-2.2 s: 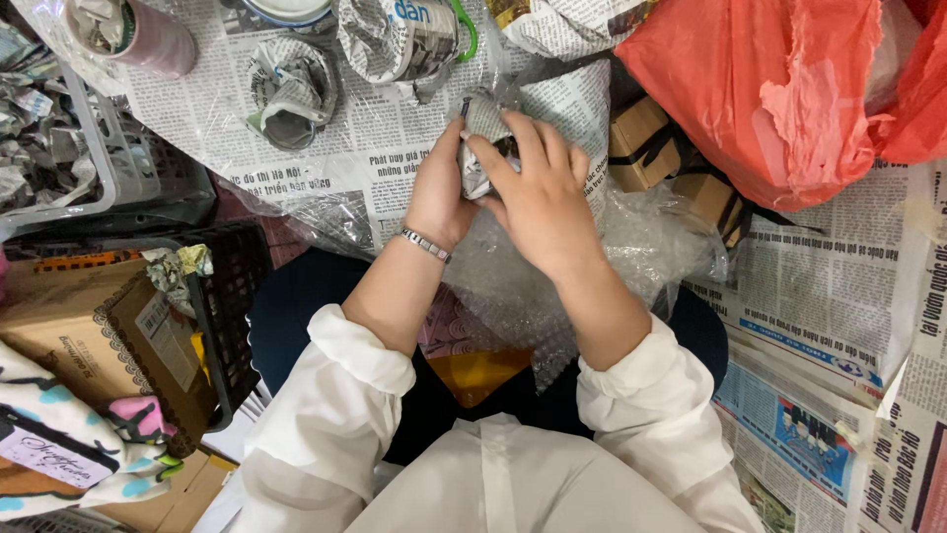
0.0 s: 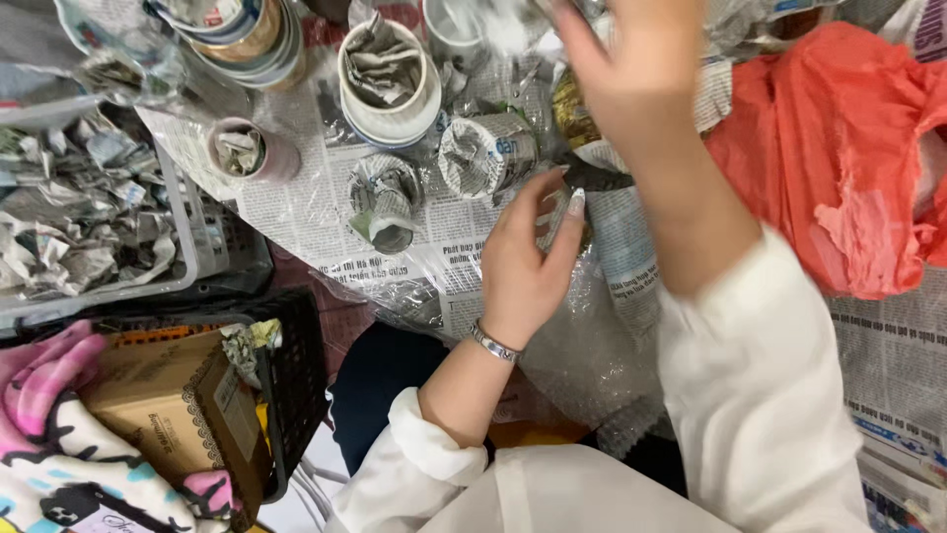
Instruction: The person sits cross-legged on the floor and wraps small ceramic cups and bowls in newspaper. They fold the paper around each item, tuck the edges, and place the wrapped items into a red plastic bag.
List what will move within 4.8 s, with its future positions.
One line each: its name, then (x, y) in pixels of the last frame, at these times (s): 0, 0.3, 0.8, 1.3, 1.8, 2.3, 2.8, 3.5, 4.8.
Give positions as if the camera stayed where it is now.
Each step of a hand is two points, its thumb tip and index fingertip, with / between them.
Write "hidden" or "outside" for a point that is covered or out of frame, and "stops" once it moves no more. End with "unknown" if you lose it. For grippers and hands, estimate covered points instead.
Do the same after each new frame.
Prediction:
newspaper sheet with yellow panel and color photos: (511, 21) (629, 228) (666, 250) (686, 240) (696, 236) (710, 263) (641, 220) (716, 201) (684, 213)
left hand: (574, 211)/(561, 175) (619, 235)/(634, 217) (634, 259)/(648, 264) (618, 233)/(595, 260) (646, 263)/(635, 256) (627, 290)/(695, 262) (610, 257)/(607, 232) (604, 233)/(605, 227) (623, 268)/(587, 263)
right hand: (572, 25)/(584, 1) (640, 292)/(668, 271) (687, 273)/(719, 234) (725, 269)/(795, 224) (759, 243)/(780, 235) (757, 256)/(795, 250) (652, 319)/(695, 209) (810, 251)/(771, 200) (723, 265)/(876, 284)

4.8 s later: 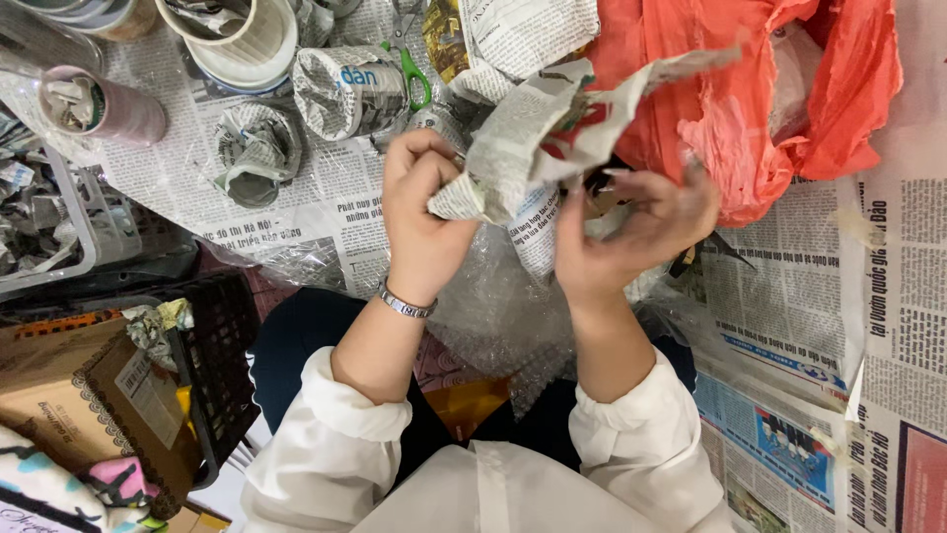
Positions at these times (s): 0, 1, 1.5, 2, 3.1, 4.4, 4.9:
newspaper sheet with yellow panel and color photos: (540, 130) (544, 138) (554, 149) (626, 147) (542, 304) (672, 430) (650, 400)
white ceramic cup with printed pattern: outside outside outside outside hidden (564, 448) (647, 494)
left hand: (491, 194)/(452, 191) (362, 160)/(387, 149) (552, 263)/(547, 231) (464, 90)/(441, 66) (318, 159)/(297, 147) (552, 480)/(558, 466) (612, 487)/(619, 479)
right hand: (581, 180)/(687, 171) (602, 192)/(679, 197) (550, 213)/(602, 192) (574, 211)/(616, 181) (583, 333)/(596, 299) (605, 478)/(658, 456) (541, 503)/(587, 459)

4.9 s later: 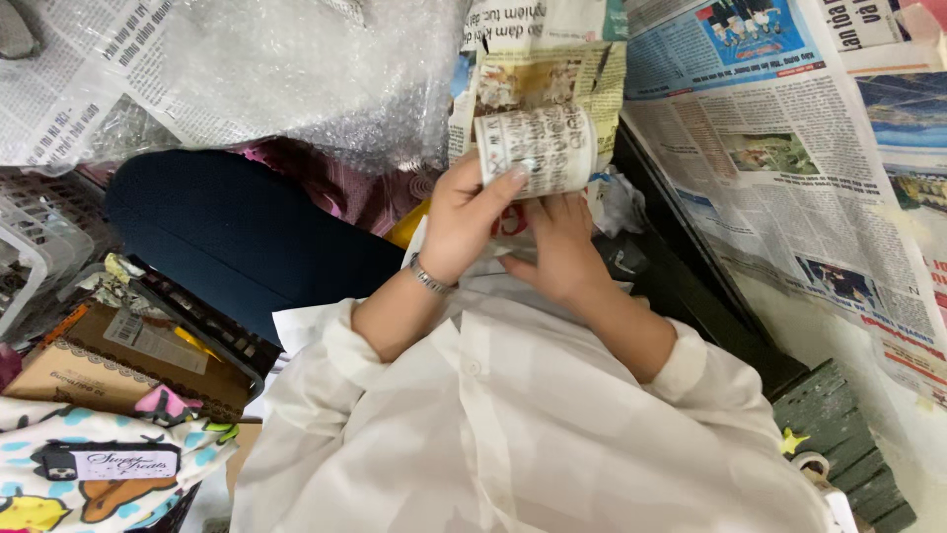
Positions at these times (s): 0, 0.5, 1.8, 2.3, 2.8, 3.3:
newspaper sheet with yellow panel and color photos: (545, 77) (538, 108) (534, 100) (522, 96) (520, 88) (558, 120)
white ceramic cup with printed pattern: (536, 151) (532, 189) (534, 187) (529, 148) hidden hidden
left hand: (517, 180)/(527, 169) (516, 223)/(515, 218) (498, 229)/(489, 210) (544, 231)/(555, 207) (550, 155)/(577, 107) (543, 205)/(554, 129)
right hand: (506, 262)/(519, 188) (533, 264)/(542, 227) (552, 265)/(554, 186) (582, 150)/(566, 130) (609, 90)/(597, 69) (566, 217)/(592, 187)

